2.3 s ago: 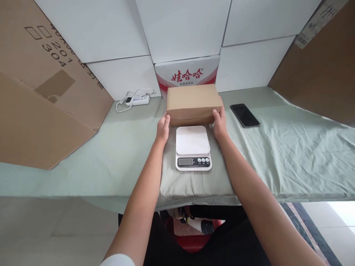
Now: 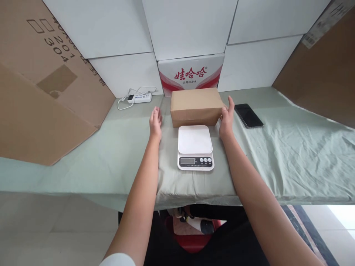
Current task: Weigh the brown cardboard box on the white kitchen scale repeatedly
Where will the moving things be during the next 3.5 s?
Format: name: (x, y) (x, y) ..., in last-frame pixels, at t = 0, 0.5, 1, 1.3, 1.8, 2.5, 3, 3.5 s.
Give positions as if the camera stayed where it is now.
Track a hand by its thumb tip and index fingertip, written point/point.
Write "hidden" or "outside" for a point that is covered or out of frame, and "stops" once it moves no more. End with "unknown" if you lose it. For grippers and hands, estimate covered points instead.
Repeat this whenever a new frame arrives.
small brown cardboard box: (196, 107) (197, 107) (202, 120) (201, 123) (200, 89) (196, 106) stops
left hand: (154, 109)/(159, 105) (172, 112)/(178, 111) (164, 137)/(173, 126) (159, 138)/(166, 127) (165, 109)/(172, 103) (171, 112)/(175, 110) (159, 109)/(161, 106) (163, 109)/(165, 106)

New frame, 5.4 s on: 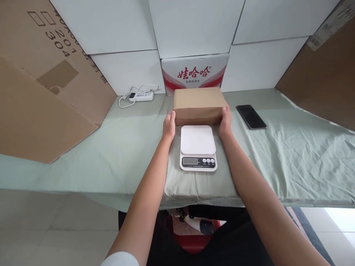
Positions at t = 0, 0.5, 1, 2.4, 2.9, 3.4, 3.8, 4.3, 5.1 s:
small brown cardboard box: (199, 106) (200, 105) (203, 123) (197, 107) (198, 108) (198, 108) (198, 108) (198, 107) (198, 102)
left hand: (172, 110)/(178, 109) (172, 122)/(175, 112) (170, 138)/(173, 126) (173, 111)/(175, 111) (165, 111)/(167, 108) (164, 110)/(167, 108) (165, 110)/(170, 109) (169, 110)/(176, 113) (173, 111)/(176, 108)
right hand: (223, 107)/(218, 101) (224, 120)/(233, 98) (233, 135)/(237, 114) (218, 109)/(220, 97) (223, 108)/(227, 99) (226, 108)/(224, 100) (227, 107)/(223, 102) (221, 108)/(220, 101) (222, 107)/(219, 96)

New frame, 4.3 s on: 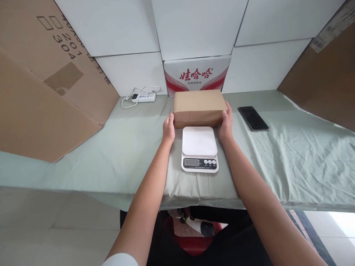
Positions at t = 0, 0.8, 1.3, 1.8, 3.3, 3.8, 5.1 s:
small brown cardboard box: (200, 109) (200, 104) (206, 110) (207, 123) (204, 122) (204, 123) (202, 118)
left hand: (171, 111)/(178, 114) (175, 113)/(178, 109) (178, 128)/(181, 120) (177, 137)/(180, 125) (171, 134)/(177, 136) (171, 134)/(173, 142) unknown
right hand: (223, 110)/(222, 103) (224, 109)/(221, 98) (233, 126)/(236, 106) (233, 136)/(234, 118) (241, 132)/(236, 124) (239, 132)/(233, 126) (239, 129)/(230, 125)

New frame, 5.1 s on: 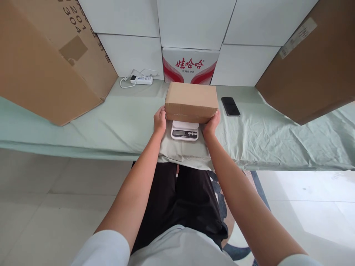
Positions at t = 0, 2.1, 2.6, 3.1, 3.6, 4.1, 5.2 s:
small brown cardboard box: (191, 102) (192, 93) (191, 93) (194, 93) (191, 103) (198, 82) (191, 94)

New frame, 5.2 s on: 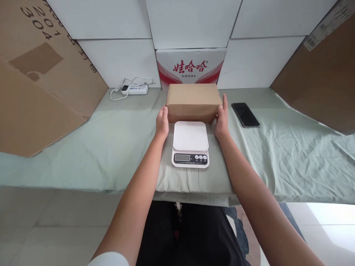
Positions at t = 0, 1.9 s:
right hand: (219, 105)/(222, 94) (217, 106)/(213, 97)

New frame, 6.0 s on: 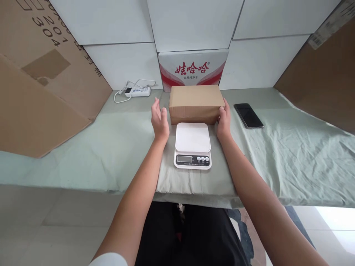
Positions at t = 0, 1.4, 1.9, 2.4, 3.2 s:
small brown cardboard box: (196, 104) (195, 104) (196, 101) (198, 96) (201, 121)
left hand: (164, 107)/(160, 99) (172, 140)/(154, 161) (165, 106)/(168, 109) (164, 108)/(173, 104) (158, 134)/(171, 123)

